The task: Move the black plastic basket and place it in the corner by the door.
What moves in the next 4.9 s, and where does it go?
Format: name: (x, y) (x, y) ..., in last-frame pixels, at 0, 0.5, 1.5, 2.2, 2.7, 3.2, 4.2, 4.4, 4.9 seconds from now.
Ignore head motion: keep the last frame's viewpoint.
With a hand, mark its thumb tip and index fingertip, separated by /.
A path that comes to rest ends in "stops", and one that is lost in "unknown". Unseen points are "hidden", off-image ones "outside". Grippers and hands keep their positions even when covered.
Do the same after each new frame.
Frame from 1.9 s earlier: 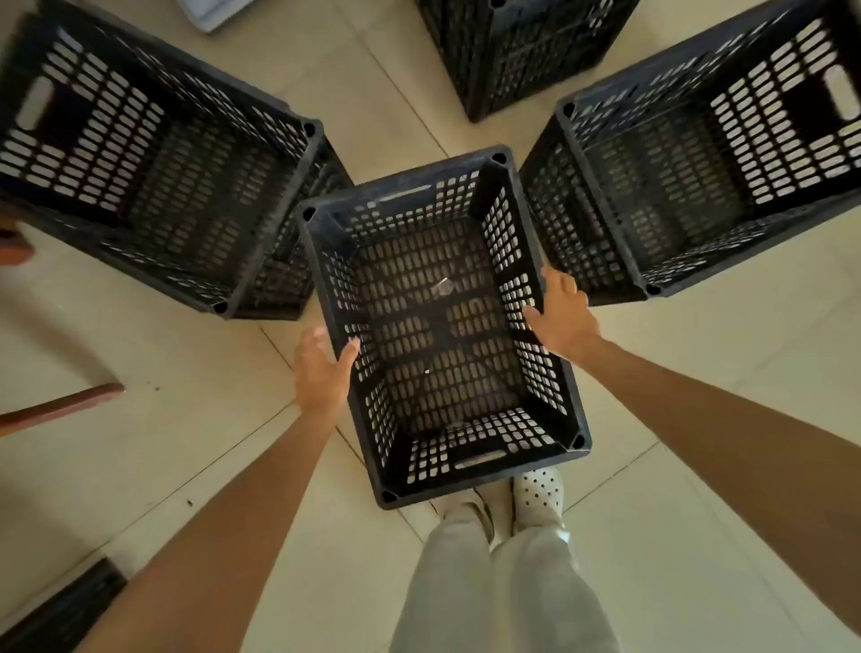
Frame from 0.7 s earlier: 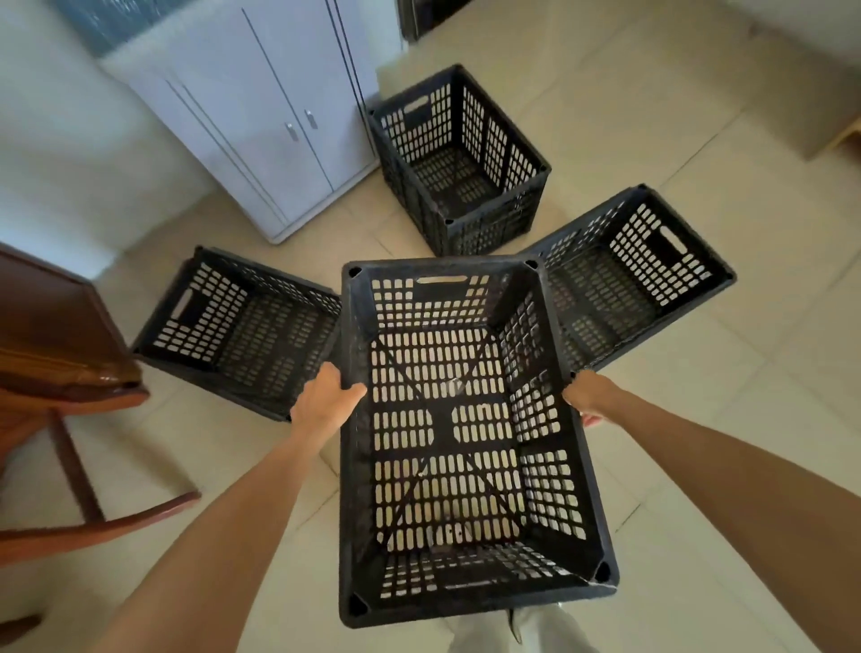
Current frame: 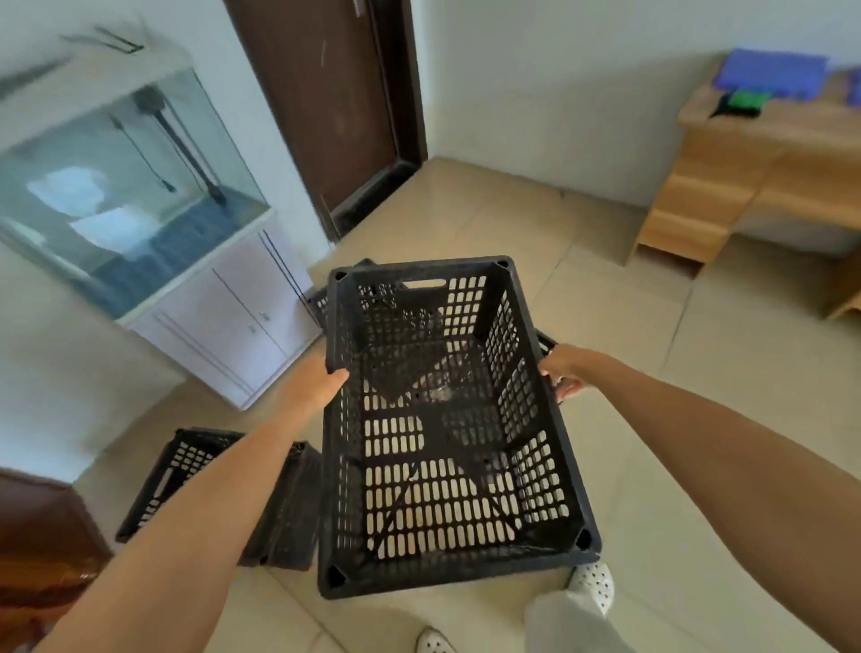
black plastic basket: (441, 424) (619, 323) (658, 166) (650, 89) (586, 68) (550, 62) (511, 121) (510, 136) (507, 154)
left hand: (346, 371)/(340, 376) (522, 241)/(495, 253) (593, 122)/(577, 113) (581, 79)/(570, 79) (531, 62)/(521, 62) (504, 69)/(492, 68) (488, 141)/(479, 144) (488, 155)/(481, 158) (489, 173)/(481, 174)
right hand: (546, 368)/(544, 370) (742, 271)/(732, 276) (741, 122)/(739, 137) (686, 71)/(687, 80) (617, 50)/(618, 58) (577, 51)/(578, 54) (529, 110)/(529, 111) (528, 126)/(528, 127) (530, 141)/(528, 145)

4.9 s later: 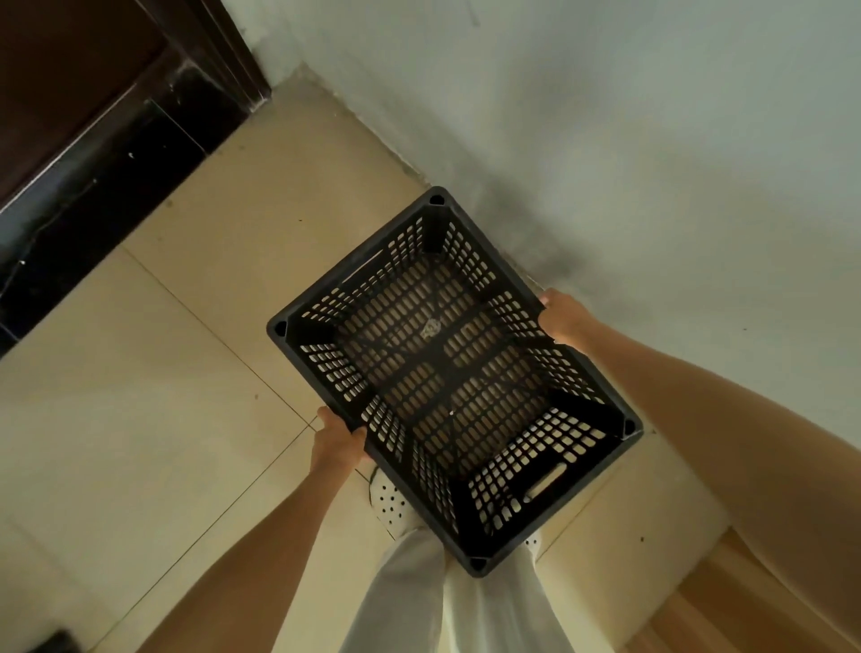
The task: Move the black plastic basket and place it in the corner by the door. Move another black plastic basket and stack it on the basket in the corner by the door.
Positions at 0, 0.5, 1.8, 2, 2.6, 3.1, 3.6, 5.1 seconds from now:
black plastic basket: (447, 377) (453, 379) (365, 425) stops
left hand: (363, 432)/(341, 416) (342, 442)/(333, 421) unknown
right hand: (553, 315)/(543, 300) (511, 296)/(499, 285) unknown

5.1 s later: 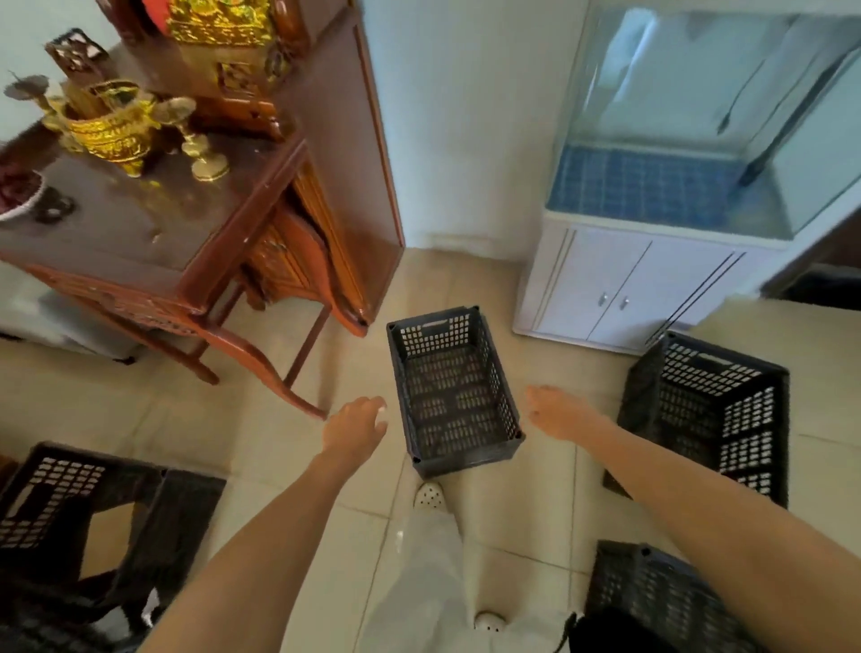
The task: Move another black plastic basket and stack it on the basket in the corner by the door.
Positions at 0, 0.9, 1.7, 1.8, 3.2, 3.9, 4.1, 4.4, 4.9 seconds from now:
black plastic basket with notched rim: (453, 390) (453, 390) (448, 390) (450, 390) (510, 382) outside outside outside outside
left hand: (384, 418)/(384, 406) (407, 358)/(405, 353) (406, 381)/(395, 383) (407, 378)/(397, 380) (459, 285)/(452, 285) (760, 559)/(742, 537) outside outside unknown
right hand: (532, 408)/(528, 405) (509, 338)/(508, 335) (497, 369)/(503, 366) (500, 367)/(506, 363) (623, 380)/(646, 389) outside outside unknown

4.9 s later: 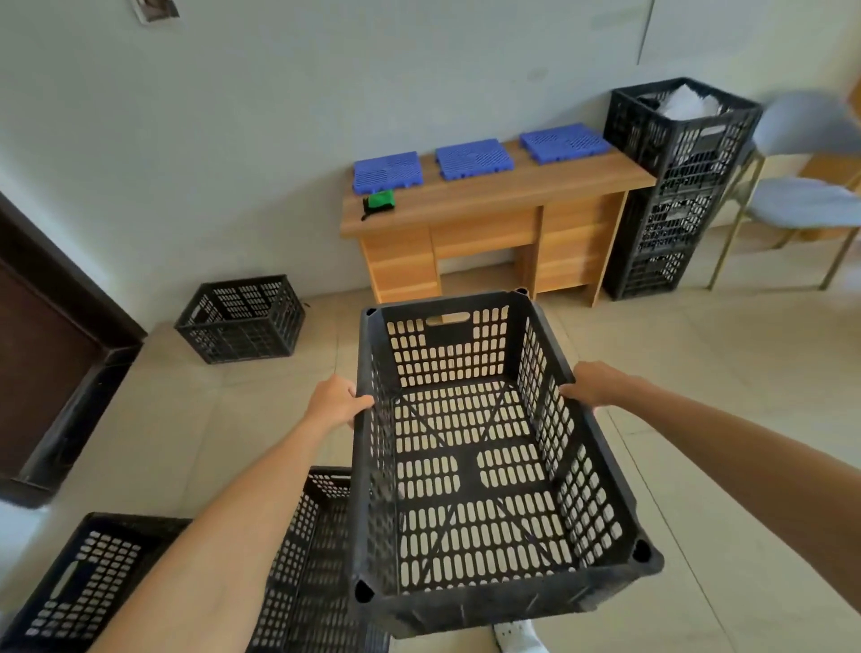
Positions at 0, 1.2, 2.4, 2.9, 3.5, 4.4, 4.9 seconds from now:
black plastic basket with notched rim: (478, 464) (335, 287) (220, 238) (207, 245) (211, 252) stops
left hand: (371, 401)/(359, 413) (258, 302)/(253, 308) (164, 249)/(159, 252) (161, 259)/(157, 265) (185, 273)/(179, 276) stops
right hand: (558, 388)/(573, 395) (349, 227)/(357, 232) (231, 208)/(241, 212) (221, 216)/(227, 216) (227, 228)/(229, 231) (216, 230)/(218, 231) (217, 237)/(218, 237)

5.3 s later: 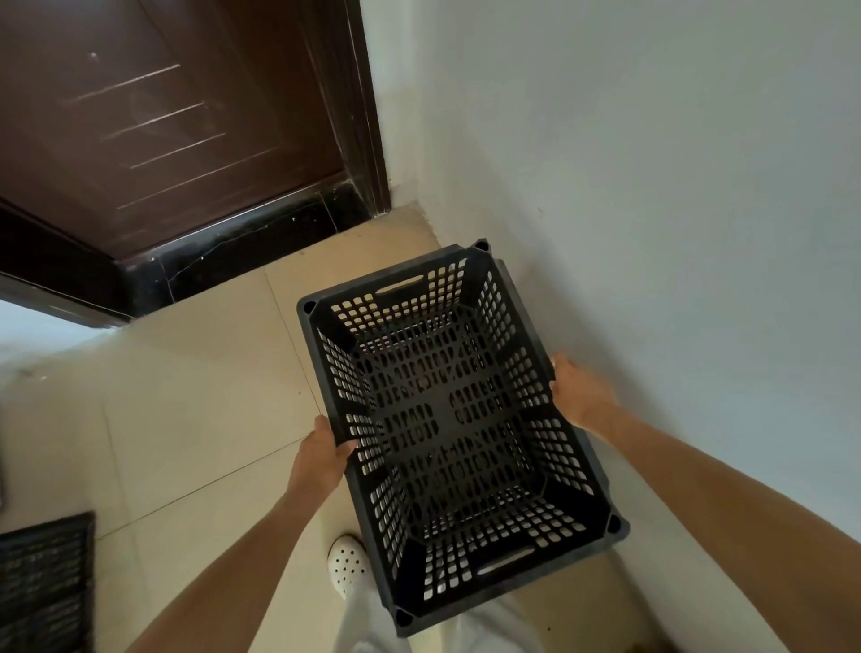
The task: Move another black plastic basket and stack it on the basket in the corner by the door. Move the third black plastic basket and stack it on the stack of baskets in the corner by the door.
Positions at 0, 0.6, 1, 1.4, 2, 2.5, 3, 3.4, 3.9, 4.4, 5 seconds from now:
black plastic basket with notched rim: (451, 431) (443, 430) (445, 433) (446, 431) (441, 439) (436, 424) (433, 410) (424, 410) (419, 414) (435, 391) (439, 381)
left hand: (350, 440)/(335, 435) (427, 566)/(429, 512) (459, 621)/(460, 546) (457, 615)/(470, 549) (369, 540)/(376, 495) (336, 402)/(359, 373) (335, 392)/(321, 380) (320, 387)/(341, 374) (350, 309)/(380, 269) (436, 263)/(450, 228) (433, 260)/(450, 240)
right hand: (556, 381)/(553, 368) (490, 544)/(496, 506) (489, 564)/(492, 516) (489, 561)/(496, 515) (439, 549)/(448, 509) (329, 417)/(359, 387) (334, 414)/(344, 396) (317, 412)/(334, 393) (429, 340)/(454, 310) (480, 275)/(492, 275) (480, 270)/(489, 273)

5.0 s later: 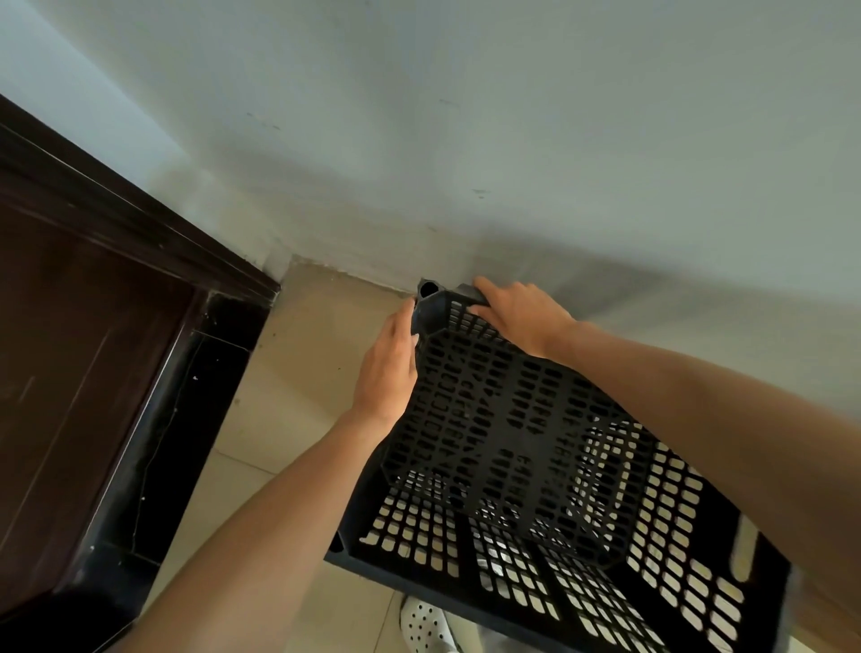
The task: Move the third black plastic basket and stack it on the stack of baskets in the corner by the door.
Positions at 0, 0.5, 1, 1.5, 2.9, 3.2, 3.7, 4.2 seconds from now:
black plastic basket with notched rim: (545, 458) (552, 451) (552, 469) (547, 487) (556, 502) (543, 499) (568, 498) (576, 500)
left hand: (415, 337)/(412, 301) (426, 325)/(424, 292) (415, 340)/(417, 301) (412, 344)/(412, 308) (409, 350)/(411, 309) (387, 356)/(385, 317) (423, 346)/(425, 305) (438, 372)/(417, 310)
right hand: (472, 305)/(478, 297) (482, 298)/(491, 287) (472, 308)/(478, 300) (468, 313)/(476, 305) (469, 316)/(475, 306) (447, 320)/(453, 308) (485, 316)/(487, 308) (519, 340)/(517, 285)

